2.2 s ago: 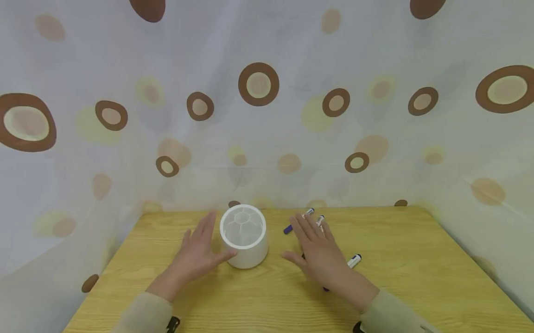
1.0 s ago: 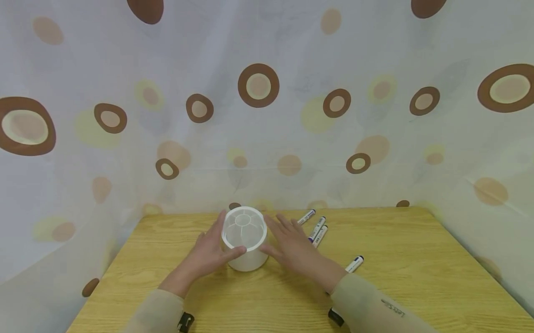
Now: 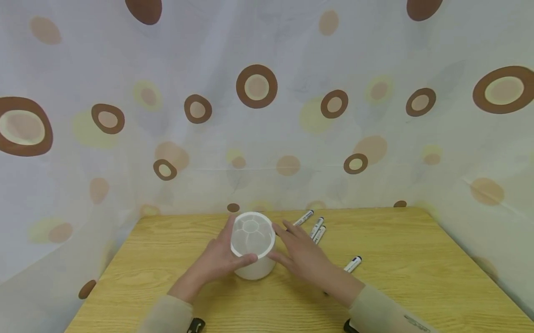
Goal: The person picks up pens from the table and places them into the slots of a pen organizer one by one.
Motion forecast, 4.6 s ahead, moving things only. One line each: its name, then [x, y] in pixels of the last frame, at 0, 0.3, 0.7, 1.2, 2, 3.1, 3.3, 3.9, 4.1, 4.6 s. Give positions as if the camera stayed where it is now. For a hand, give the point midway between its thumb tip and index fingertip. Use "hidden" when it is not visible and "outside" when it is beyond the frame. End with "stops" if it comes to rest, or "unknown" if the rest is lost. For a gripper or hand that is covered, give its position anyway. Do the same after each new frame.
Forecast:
white round pen organizer: [254, 245] [259, 249] [264, 250] [267, 252] stops
left hand: [257, 232] [261, 234] [266, 236] [272, 240] stops
right hand: [277, 235] [283, 239] [288, 243] [297, 241] [314, 215] [311, 211] [309, 213] [308, 215] [309, 218] [311, 222]

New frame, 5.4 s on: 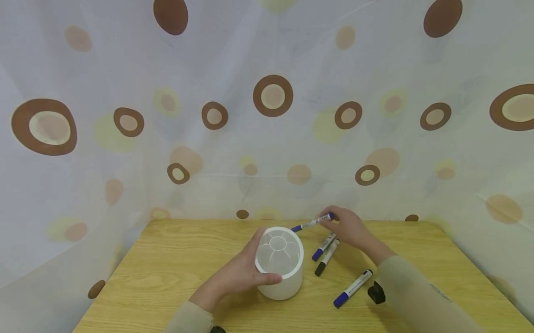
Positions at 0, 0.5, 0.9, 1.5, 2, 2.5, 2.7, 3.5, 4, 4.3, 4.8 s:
white marker with blue cap: [312, 223] [312, 217] [309, 210] [297, 214] [288, 219] [285, 223] [273, 227] stops
right hand: [323, 218] [322, 211] [322, 203] [308, 206] [296, 211] [292, 211] [294, 209] [306, 209] [322, 214] [332, 221] [352, 238]

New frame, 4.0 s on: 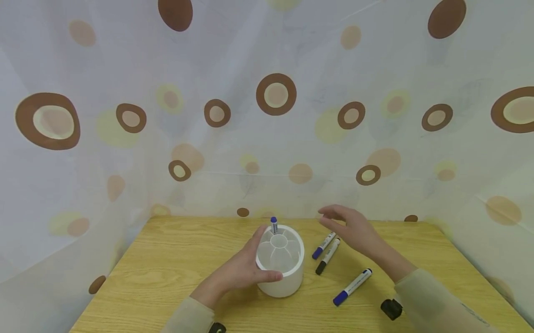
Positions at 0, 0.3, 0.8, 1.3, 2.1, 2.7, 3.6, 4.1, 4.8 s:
white marker with blue cap: [353, 287] [353, 287] [353, 287] [353, 287] [353, 287] [353, 287] [352, 288] [351, 283] [352, 271]
right hand: [323, 214] [333, 220] [353, 238] [365, 253] [371, 265] [370, 272] [370, 274] [372, 274] [372, 258]

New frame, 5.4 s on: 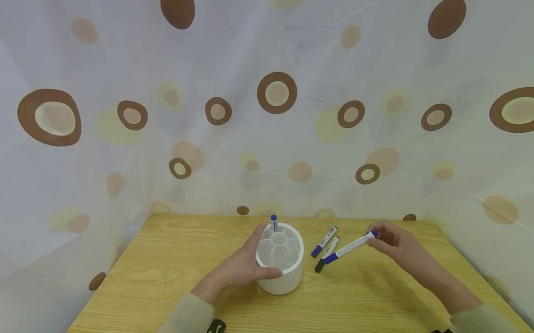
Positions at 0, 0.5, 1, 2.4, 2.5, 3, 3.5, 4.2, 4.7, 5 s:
white marker with blue cap: [350, 247] [343, 227] [325, 217] [299, 230] [299, 230] [289, 228] stops
right hand: [370, 233] [361, 215] [344, 205] [307, 217] [306, 218] [307, 214] [316, 212] [336, 223] [338, 232] [338, 234]

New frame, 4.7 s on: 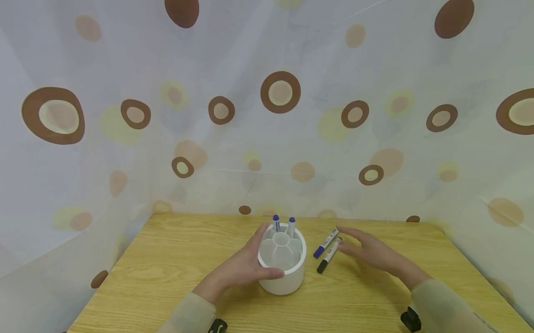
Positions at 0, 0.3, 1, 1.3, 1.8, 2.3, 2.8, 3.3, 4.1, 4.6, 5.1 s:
white marker with black cap: [330, 255] [330, 255] [330, 255] [328, 256] [332, 259] [332, 260] [336, 251] [341, 241] [336, 233] [327, 236] [318, 240]
right hand: [341, 233] [341, 235] [340, 239] [340, 241] [348, 249] [352, 253] [357, 247] [365, 234] [359, 225] [348, 227] [334, 226]

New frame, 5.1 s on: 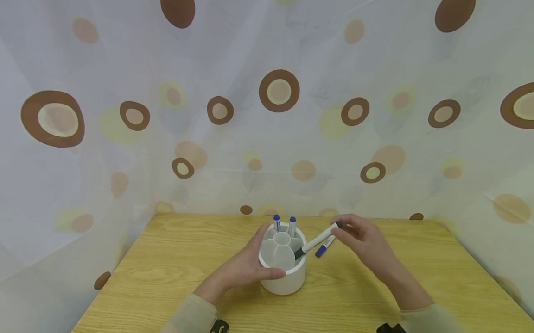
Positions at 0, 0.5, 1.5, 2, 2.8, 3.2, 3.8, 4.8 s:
white marker with black cap: [318, 240] [306, 242] [301, 232] stops
right hand: [335, 226] [318, 224] [326, 226] [326, 224] [332, 224] [336, 225] [336, 223] [336, 228]

